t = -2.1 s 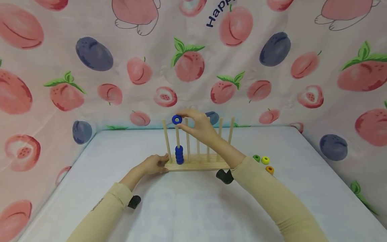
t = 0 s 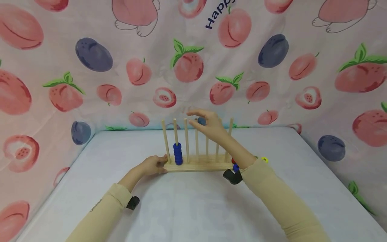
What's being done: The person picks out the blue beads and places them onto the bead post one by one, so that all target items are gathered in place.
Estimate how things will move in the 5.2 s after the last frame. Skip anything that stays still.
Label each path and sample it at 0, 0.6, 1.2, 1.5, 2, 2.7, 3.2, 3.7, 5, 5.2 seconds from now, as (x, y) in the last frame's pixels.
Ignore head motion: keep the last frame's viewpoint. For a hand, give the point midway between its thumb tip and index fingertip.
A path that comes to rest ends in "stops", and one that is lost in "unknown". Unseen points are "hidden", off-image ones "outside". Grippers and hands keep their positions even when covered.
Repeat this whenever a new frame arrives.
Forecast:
blue bead: (242, 175) (242, 175) (242, 175) (242, 175) (242, 175) (243, 174) (243, 174) (243, 175) (225, 171) (221, 170)
right hand: (189, 118) (214, 133) (234, 150) (238, 158) (241, 168) (243, 173) (244, 175) (244, 176) (226, 171) (223, 170)

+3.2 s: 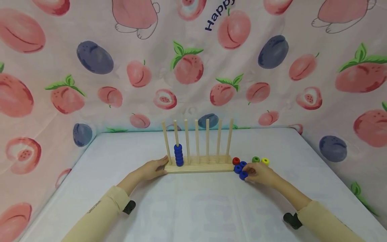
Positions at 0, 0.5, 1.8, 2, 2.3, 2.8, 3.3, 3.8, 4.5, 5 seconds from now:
blue bead: (243, 175) (244, 176) (226, 171) (222, 170) (217, 167) (205, 160) (194, 148) (186, 138) (177, 122) (176, 118)
right hand: (245, 176) (244, 177) (227, 172) (223, 171) (217, 168) (205, 161) (195, 148) (188, 138) (179, 124) (177, 118)

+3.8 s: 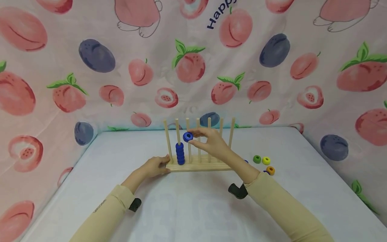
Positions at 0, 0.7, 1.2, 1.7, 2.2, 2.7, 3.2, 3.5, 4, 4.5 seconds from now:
blue bead: (188, 136) (180, 121) (178, 116) (177, 115) (176, 119) (179, 141) stops
right hand: (189, 137) (181, 122) (179, 117) (179, 115) (177, 118) (178, 119) (178, 119) (179, 119) (189, 123) (199, 132)

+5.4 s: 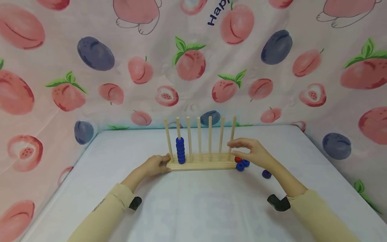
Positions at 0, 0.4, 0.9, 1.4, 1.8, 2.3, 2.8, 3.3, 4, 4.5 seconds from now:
right hand: (231, 149) (241, 151) (245, 153) (246, 157) (247, 159) (246, 162) (246, 163) (245, 163) (246, 161) (244, 160)

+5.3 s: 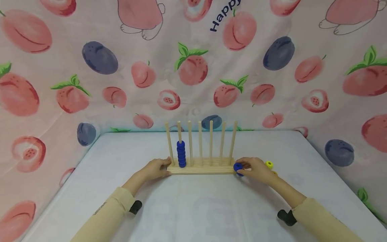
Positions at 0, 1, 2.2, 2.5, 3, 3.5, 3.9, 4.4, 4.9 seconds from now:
blue bead: (238, 167) (220, 166) (201, 167) (196, 164) (185, 159) (180, 148) (179, 135) (179, 126) (179, 121)
right hand: (238, 167) (220, 166) (201, 167) (196, 164) (186, 160) (180, 149) (179, 136) (180, 128) (180, 121)

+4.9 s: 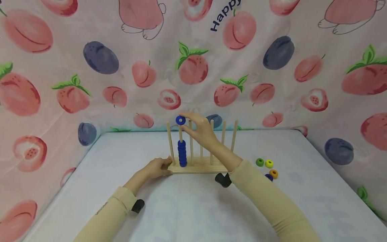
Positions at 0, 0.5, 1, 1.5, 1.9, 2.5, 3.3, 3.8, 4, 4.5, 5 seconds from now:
blue bead: (180, 120) (180, 117) (180, 118) (181, 138) stops
right hand: (181, 121) (180, 117) (179, 118) (179, 118) (179, 119) (181, 120) (190, 130) (203, 139) (208, 141) (221, 146) (232, 153)

